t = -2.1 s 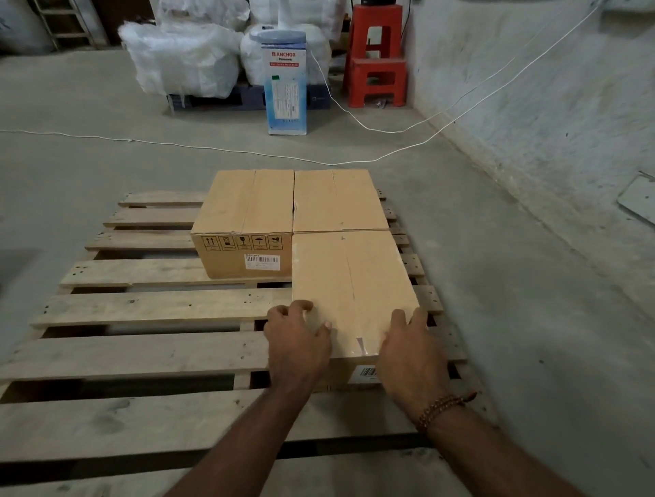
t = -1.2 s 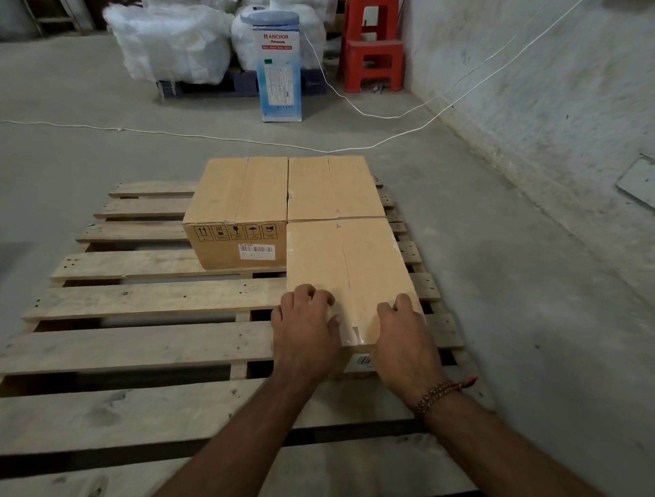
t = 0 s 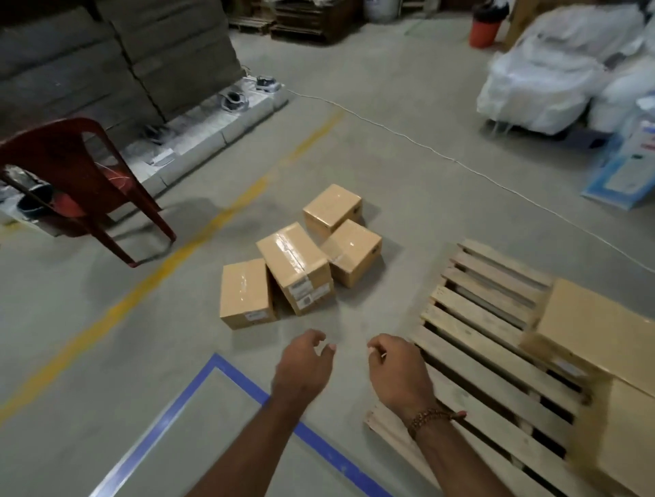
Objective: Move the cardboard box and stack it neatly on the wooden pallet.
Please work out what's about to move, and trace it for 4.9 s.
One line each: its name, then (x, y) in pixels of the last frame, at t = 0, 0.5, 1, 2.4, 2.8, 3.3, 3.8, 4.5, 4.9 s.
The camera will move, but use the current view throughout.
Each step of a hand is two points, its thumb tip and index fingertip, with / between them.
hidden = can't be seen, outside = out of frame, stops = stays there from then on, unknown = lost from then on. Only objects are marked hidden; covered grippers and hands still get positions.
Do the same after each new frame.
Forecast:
taped brown cardboard box: (293, 257) (293, 257) (295, 257) (291, 175) (400, 197) (505, 229) (610, 205) (572, 316) (536, 364)
left hand: (334, 343)/(325, 335) (268, 245)/(262, 248) (282, 269)/(276, 277) (233, 69)/(235, 106) (346, 48)/(371, 136) (503, 143)/(479, 190) (616, 117)/(563, 160) (600, 251)/(591, 253) (505, 317)/(554, 324)
right hand: (376, 349)/(368, 348) (302, 251)/(300, 255) (311, 259)/(324, 259) (312, 99)/(310, 136) (479, 130)/(455, 179) (624, 185)/(614, 308) (642, 188)/(613, 208) (589, 342)/(586, 348) (547, 395)/(546, 399)

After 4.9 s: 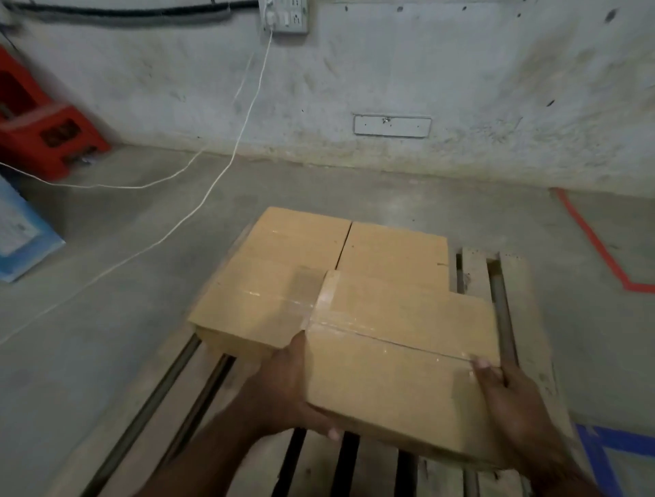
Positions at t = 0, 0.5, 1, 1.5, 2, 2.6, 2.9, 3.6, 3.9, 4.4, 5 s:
taped brown cardboard box: (401, 364) (384, 347) (381, 348) (380, 339) (381, 339) (380, 341) (380, 340) (398, 353) stops
left hand: (348, 440)/(328, 333) (344, 393)/(313, 317) (325, 385)/(318, 317) (332, 373)/(320, 313) (327, 370)/(323, 314) (323, 372)/(320, 316) (329, 370)/(317, 313) outside unknown
right hand: (478, 351)/(471, 351) (430, 363)/(452, 346) (406, 416)/(437, 348) (410, 405)/(452, 335) (409, 405)/(450, 336) (393, 405)/(451, 337) (385, 395)/(445, 339) outside unknown

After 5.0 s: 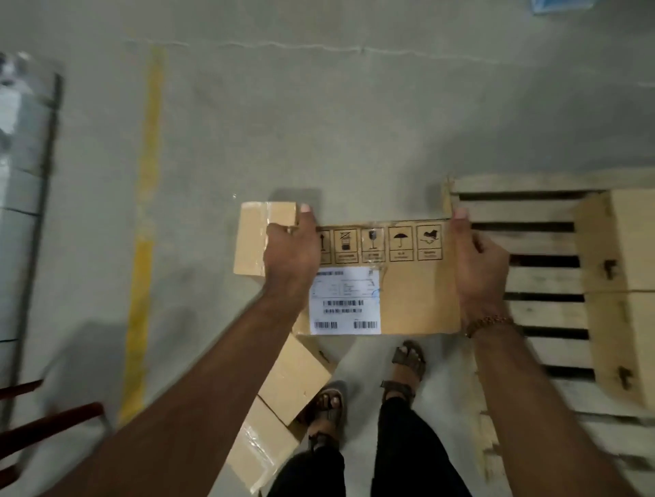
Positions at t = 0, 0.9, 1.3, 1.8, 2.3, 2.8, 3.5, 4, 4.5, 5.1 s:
taped brown cardboard box: (379, 277) outside outside outside outside outside outside outside outside outside
left hand: (307, 196)/(302, 224) outside outside outside outside outside outside outside outside outside
right hand: (458, 210)/(443, 258) outside outside outside outside outside outside outside outside outside

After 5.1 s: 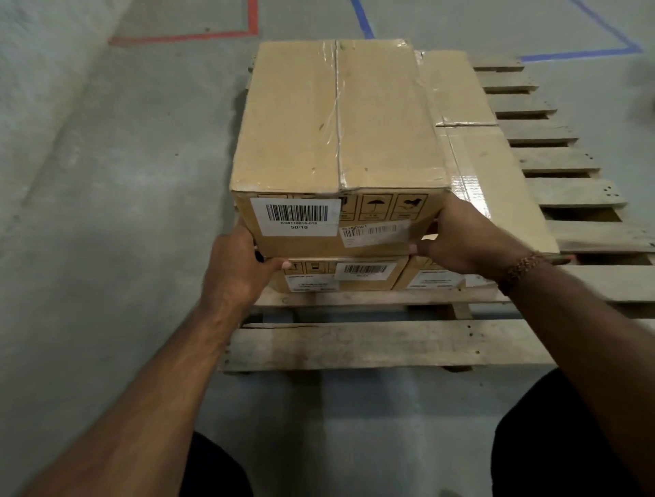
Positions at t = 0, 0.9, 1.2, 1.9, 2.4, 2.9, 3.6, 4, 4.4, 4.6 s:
taped brown cardboard box: (338, 146) (333, 141) (336, 140) (329, 118) stops
left hand: (290, 263)/(270, 220) (283, 180)/(226, 137) (324, 186)/(283, 162) unknown
right hand: (402, 250)/(401, 199) (427, 167)/(417, 128) (417, 189)/(404, 171) unknown

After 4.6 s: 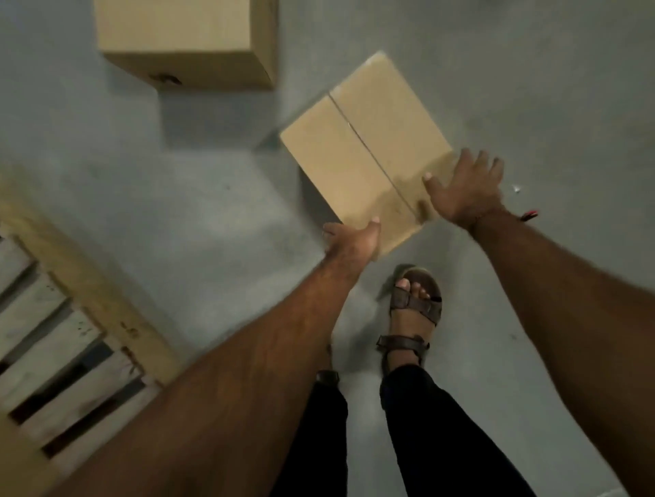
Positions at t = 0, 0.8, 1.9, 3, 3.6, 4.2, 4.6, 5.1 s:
taped brown cardboard box: (368, 156) (319, 212) hidden outside outside outside outside outside

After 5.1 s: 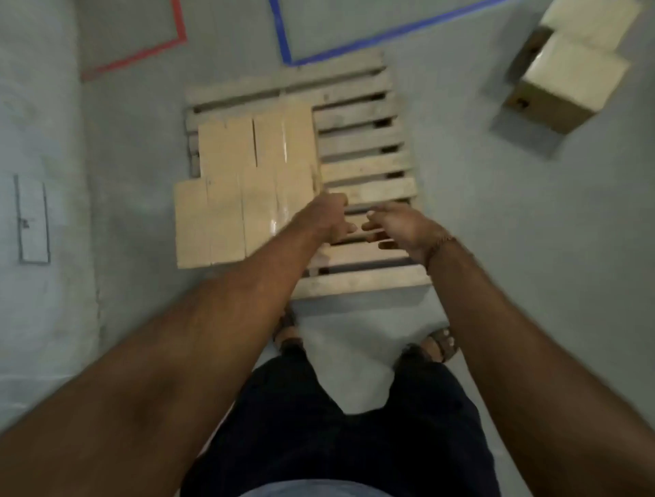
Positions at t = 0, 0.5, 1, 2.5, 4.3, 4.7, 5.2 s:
taped brown cardboard box: (568, 82) (568, 82) (568, 82) (541, 98) outside outside outside
left hand: (353, 230)/(342, 202) outside outside (570, 81)/(559, 103) outside outside outside
right hand: (368, 217)/(364, 220) outside outside (600, 62)/(607, 71) outside outside outside

